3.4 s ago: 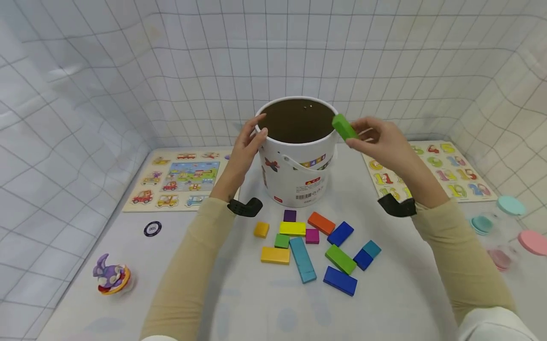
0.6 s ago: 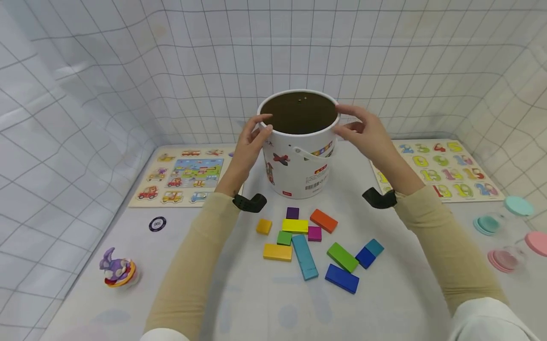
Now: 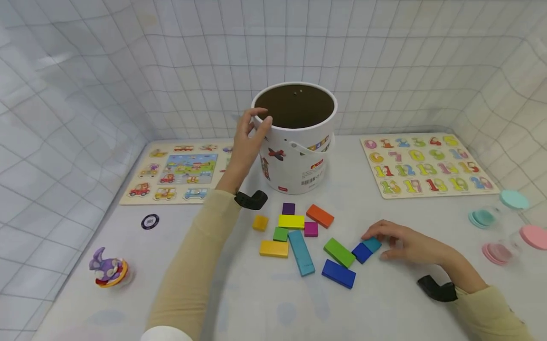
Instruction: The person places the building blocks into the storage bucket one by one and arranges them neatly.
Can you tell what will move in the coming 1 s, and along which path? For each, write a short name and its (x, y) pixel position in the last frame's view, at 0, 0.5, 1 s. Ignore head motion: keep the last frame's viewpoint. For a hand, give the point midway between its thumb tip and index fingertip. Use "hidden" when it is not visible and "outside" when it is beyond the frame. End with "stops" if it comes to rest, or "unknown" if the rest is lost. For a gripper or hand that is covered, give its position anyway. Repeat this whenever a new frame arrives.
teal square block: (373, 244) (350, 156) hidden
right hand: (362, 245) (342, 159) (297, 105)

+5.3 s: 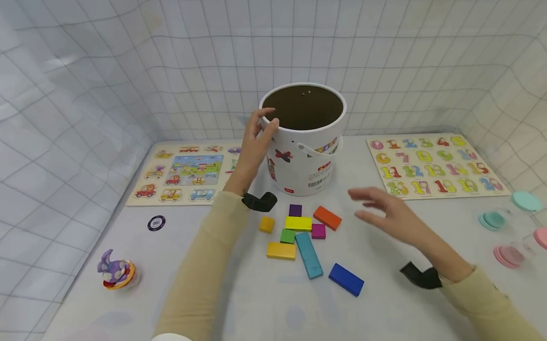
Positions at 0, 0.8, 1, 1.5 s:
blue rectangular block: (346, 279) (340, 243) (339, 164) (305, 126)
right hand: (343, 204) (337, 242) (337, 172) (310, 102)

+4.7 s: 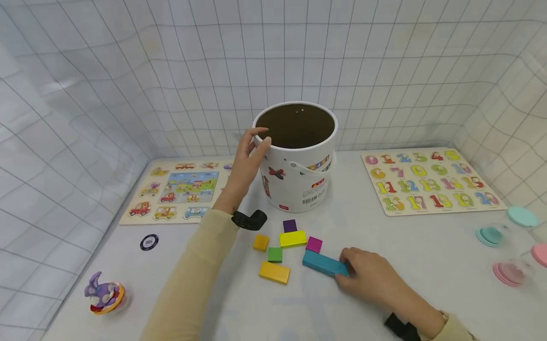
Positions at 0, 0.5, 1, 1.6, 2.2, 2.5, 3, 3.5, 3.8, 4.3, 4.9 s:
long teal block: (327, 264) (317, 129) hidden hidden hidden hidden hidden hidden hidden hidden hidden
yellow-orange square block: (261, 242) (261, 242) (261, 242) (261, 242) (261, 242) (261, 240) (270, 121) hidden hidden hidden hidden
green square block: (274, 255) (274, 255) (274, 255) (274, 255) (274, 255) (274, 255) (274, 255) (274, 255) (274, 255) (277, 255) (275, 269)
right hand: (328, 271) (329, 143) (318, 128) (313, 137) stops

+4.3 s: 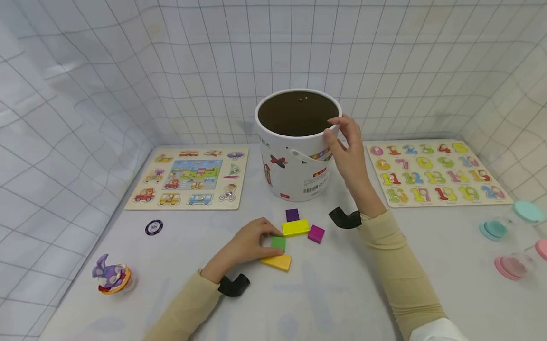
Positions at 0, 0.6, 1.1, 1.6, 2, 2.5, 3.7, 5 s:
green square block: (278, 244) (275, 258) (275, 250) (272, 236) (277, 148) hidden hidden hidden
yellow-orange rectangular block: (277, 261) (277, 261) (277, 261) (277, 261) (277, 261) (277, 261) (275, 272) hidden
left hand: (275, 246) (268, 256) (264, 249) (260, 236) (266, 155) (272, 122) (261, 271) (255, 136)

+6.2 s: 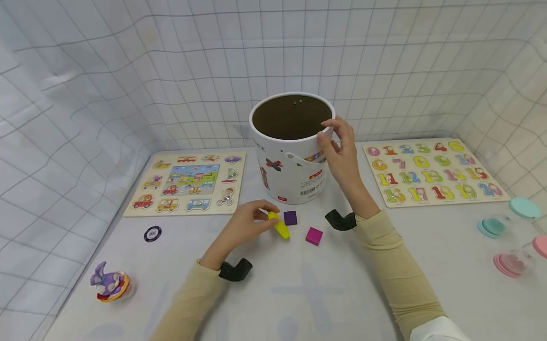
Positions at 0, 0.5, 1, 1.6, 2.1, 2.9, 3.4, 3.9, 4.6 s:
bright yellow rectangular block: (279, 225) (273, 133) hidden hidden hidden hidden hidden hidden hidden
purple square block: (291, 218) (291, 218) (291, 218) (291, 218) (295, 221) (283, 200) (273, 165) (274, 115) hidden
left hand: (270, 216) (251, 135) (258, 139) (278, 217) (288, 225) (277, 202) (263, 165) (267, 116) (261, 143)

